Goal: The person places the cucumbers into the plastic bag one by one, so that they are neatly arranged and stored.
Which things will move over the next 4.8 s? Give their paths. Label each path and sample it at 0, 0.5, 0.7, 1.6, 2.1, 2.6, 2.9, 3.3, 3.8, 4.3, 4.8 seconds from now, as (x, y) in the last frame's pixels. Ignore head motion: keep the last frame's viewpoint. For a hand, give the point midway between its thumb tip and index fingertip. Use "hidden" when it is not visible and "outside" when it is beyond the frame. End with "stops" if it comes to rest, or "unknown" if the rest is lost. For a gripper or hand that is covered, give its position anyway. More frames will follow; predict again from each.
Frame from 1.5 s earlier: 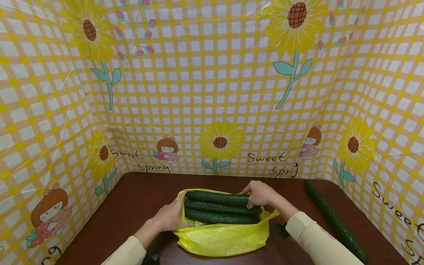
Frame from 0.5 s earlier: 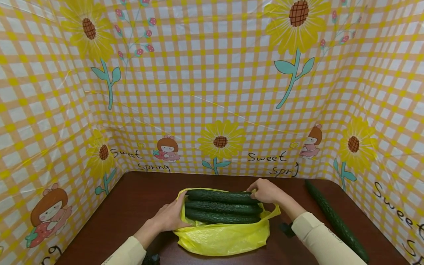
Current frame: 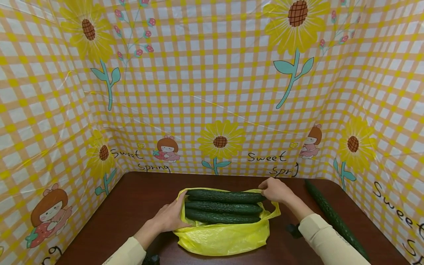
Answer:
right hand: (270, 190) (272, 191) (273, 189) (271, 188) (259, 194) (250, 198) (248, 200) (245, 198) (246, 197) (262, 189) (270, 196)

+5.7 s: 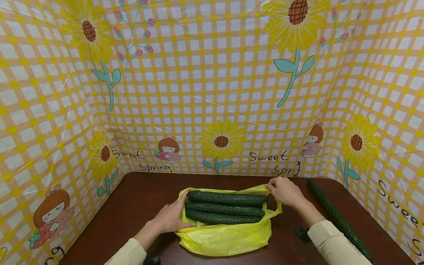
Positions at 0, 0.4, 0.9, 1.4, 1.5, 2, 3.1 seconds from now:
right hand: (277, 189) (276, 191) (281, 192) (275, 194) (276, 193) (280, 192) (313, 195)

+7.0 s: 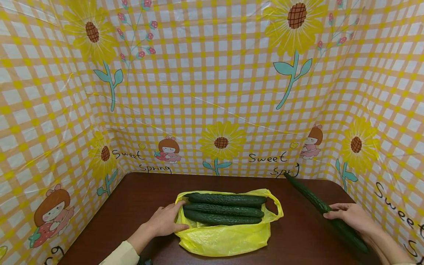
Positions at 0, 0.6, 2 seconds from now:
dark green cucumber: (328, 213) (305, 198) (246, 200)
right hand: (333, 208) (313, 195) (261, 199)

